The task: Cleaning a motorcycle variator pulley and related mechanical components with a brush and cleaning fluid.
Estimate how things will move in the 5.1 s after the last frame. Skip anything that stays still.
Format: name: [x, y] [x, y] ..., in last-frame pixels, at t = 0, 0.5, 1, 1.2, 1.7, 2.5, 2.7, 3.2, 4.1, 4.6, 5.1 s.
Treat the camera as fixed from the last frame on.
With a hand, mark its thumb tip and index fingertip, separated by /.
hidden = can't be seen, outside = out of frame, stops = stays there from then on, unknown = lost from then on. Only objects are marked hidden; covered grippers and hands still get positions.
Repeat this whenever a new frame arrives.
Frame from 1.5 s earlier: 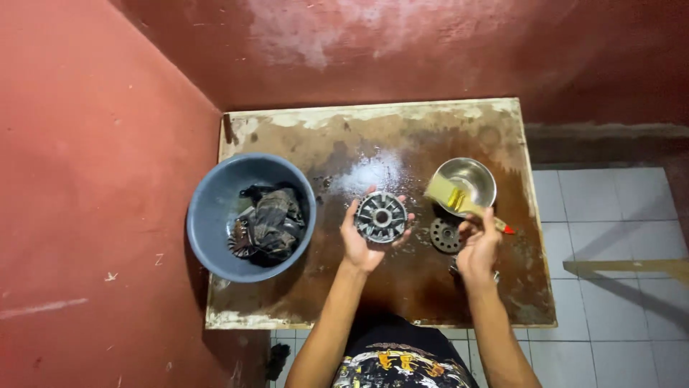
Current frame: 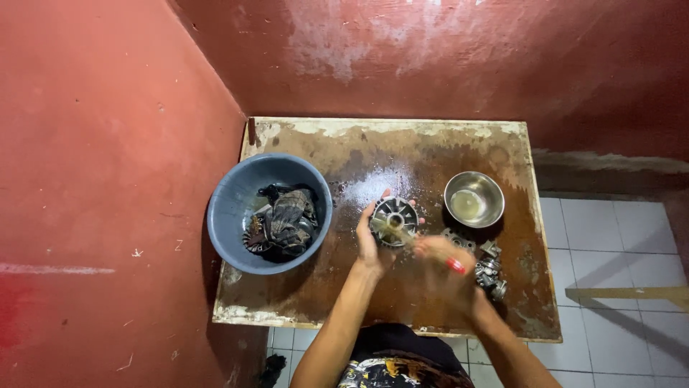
paintbrush with red-tipped handle: [418, 245] [414, 245] [436, 227] [409, 260] [429, 244] [446, 220] [409, 257] [424, 243] [430, 231] [433, 238] [419, 263]
right hand: [419, 248]/[416, 239] [418, 253]/[417, 247] [429, 240]/[427, 234] [418, 258]/[416, 258] [428, 252]/[426, 250] [428, 238]/[428, 238] [414, 256]/[413, 255] [422, 248]/[420, 248] [438, 235]/[432, 242] [438, 236]/[428, 242] [431, 260]/[427, 262]

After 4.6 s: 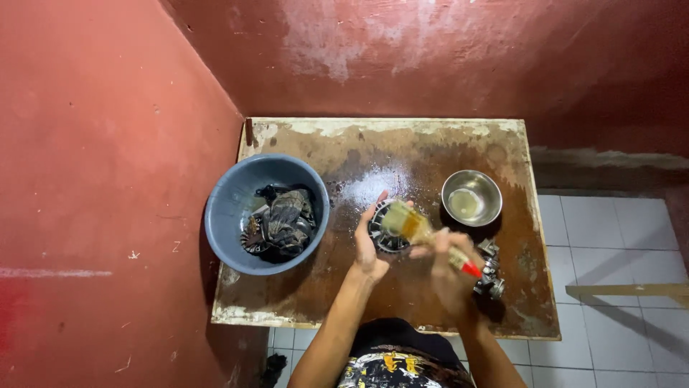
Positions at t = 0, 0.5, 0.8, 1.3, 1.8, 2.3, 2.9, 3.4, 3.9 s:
paintbrush with red-tipped handle: [430, 237] [416, 263] [407, 266] [452, 237] [444, 248] [417, 269] [425, 257] [440, 245] [421, 267]
right hand: [434, 236]/[425, 242] [428, 260]/[424, 261] [438, 288]/[422, 282] [457, 251]/[452, 251] [448, 249]/[440, 252] [435, 268]/[427, 272] [439, 258]/[434, 259] [456, 242]/[442, 245] [430, 273]/[423, 272]

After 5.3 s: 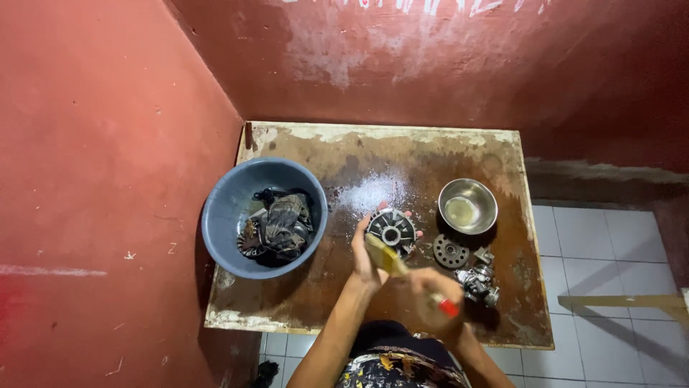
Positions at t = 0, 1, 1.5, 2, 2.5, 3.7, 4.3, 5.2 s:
paintbrush with red-tipped handle: [407, 275] [429, 258] [416, 262] [443, 237] [411, 268] [413, 264] [434, 254] [435, 260]
right hand: [419, 269]/[414, 274] [430, 264]/[422, 267] [425, 274]/[420, 273] [449, 244]/[440, 249] [424, 265]/[416, 269] [425, 264]/[416, 266] [443, 266]/[441, 263] [460, 251]/[446, 248]

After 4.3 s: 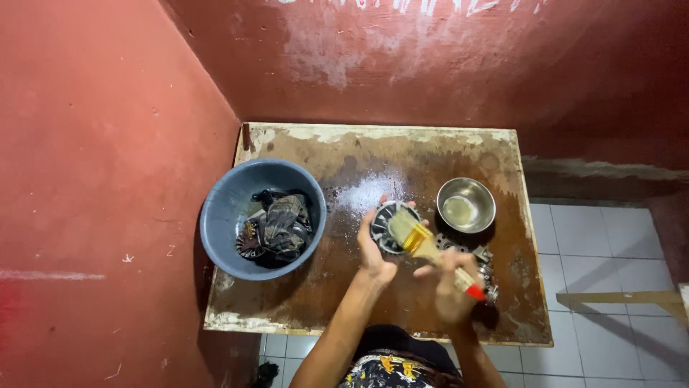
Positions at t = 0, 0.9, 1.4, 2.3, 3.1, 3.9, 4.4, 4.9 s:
paintbrush with red-tipped handle: [434, 253] [436, 260] [431, 262] [414, 270] [428, 251] [440, 243] [419, 256] [430, 241]
left hand: [371, 209]/[388, 192] [368, 214]/[383, 195] [364, 213]/[378, 191] [365, 210]/[382, 195] [361, 216]/[397, 215] [359, 215]/[384, 201] [365, 215]/[395, 200] [365, 217]/[391, 202]
right hand: [443, 266]/[441, 263] [460, 251]/[446, 247] [438, 268]/[435, 259] [419, 273]/[421, 258] [426, 258]/[423, 250] [444, 251]/[443, 249] [427, 256]/[426, 252] [436, 248]/[436, 243]

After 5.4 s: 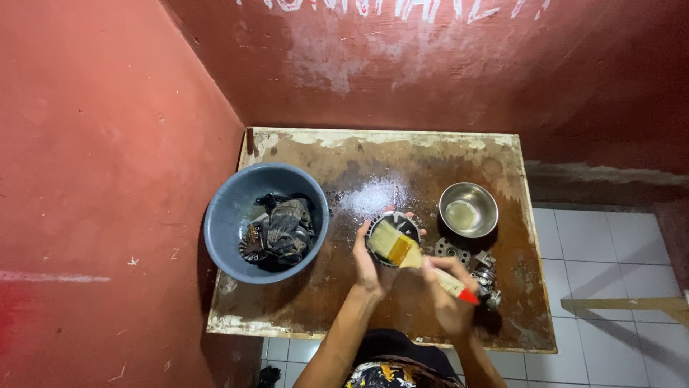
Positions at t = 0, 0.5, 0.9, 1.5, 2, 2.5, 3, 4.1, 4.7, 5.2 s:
paintbrush with red-tipped handle: [420, 262] [434, 251] [431, 256] [436, 267] [438, 262] [427, 258] [432, 258] [439, 251] [435, 249] [411, 275]
left hand: [367, 221]/[395, 206] [370, 222]/[396, 208] [364, 220]/[389, 204] [357, 217]/[381, 199] [365, 218]/[389, 200] [363, 217]/[388, 198] [360, 218]/[384, 200] [355, 219]/[380, 201] [357, 219]/[381, 200] [353, 216]/[377, 196]
right hand: [427, 264]/[427, 260] [440, 257]/[439, 253] [444, 262]/[444, 256] [447, 270]/[445, 266] [444, 269]/[442, 266] [442, 266]/[437, 263] [441, 266]/[439, 264] [444, 266]/[440, 261] [436, 261]/[434, 257] [426, 276]/[424, 272]

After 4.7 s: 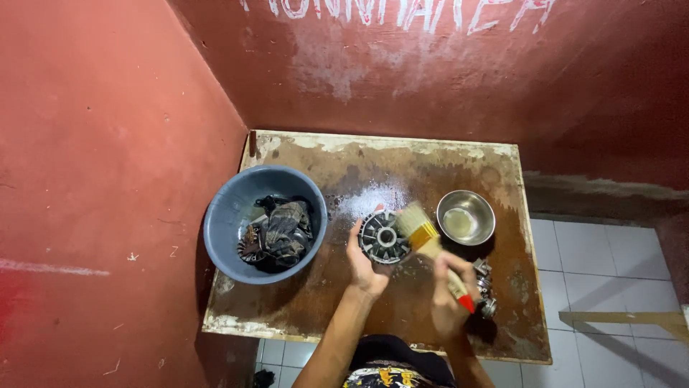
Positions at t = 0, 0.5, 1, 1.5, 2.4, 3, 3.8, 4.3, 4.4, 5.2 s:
paintbrush with red-tipped handle: [434, 252] [410, 277] [448, 247] [413, 272] [423, 259] [438, 244] [401, 278] [439, 242] [422, 253] [429, 256]
right hand: [435, 264]/[433, 260] [424, 278]/[422, 275] [447, 261]/[446, 259] [424, 278]/[423, 274] [427, 269]/[427, 263] [435, 254]/[436, 247] [413, 281]/[409, 272] [435, 254]/[435, 247] [428, 258]/[427, 251] [445, 258]/[435, 257]

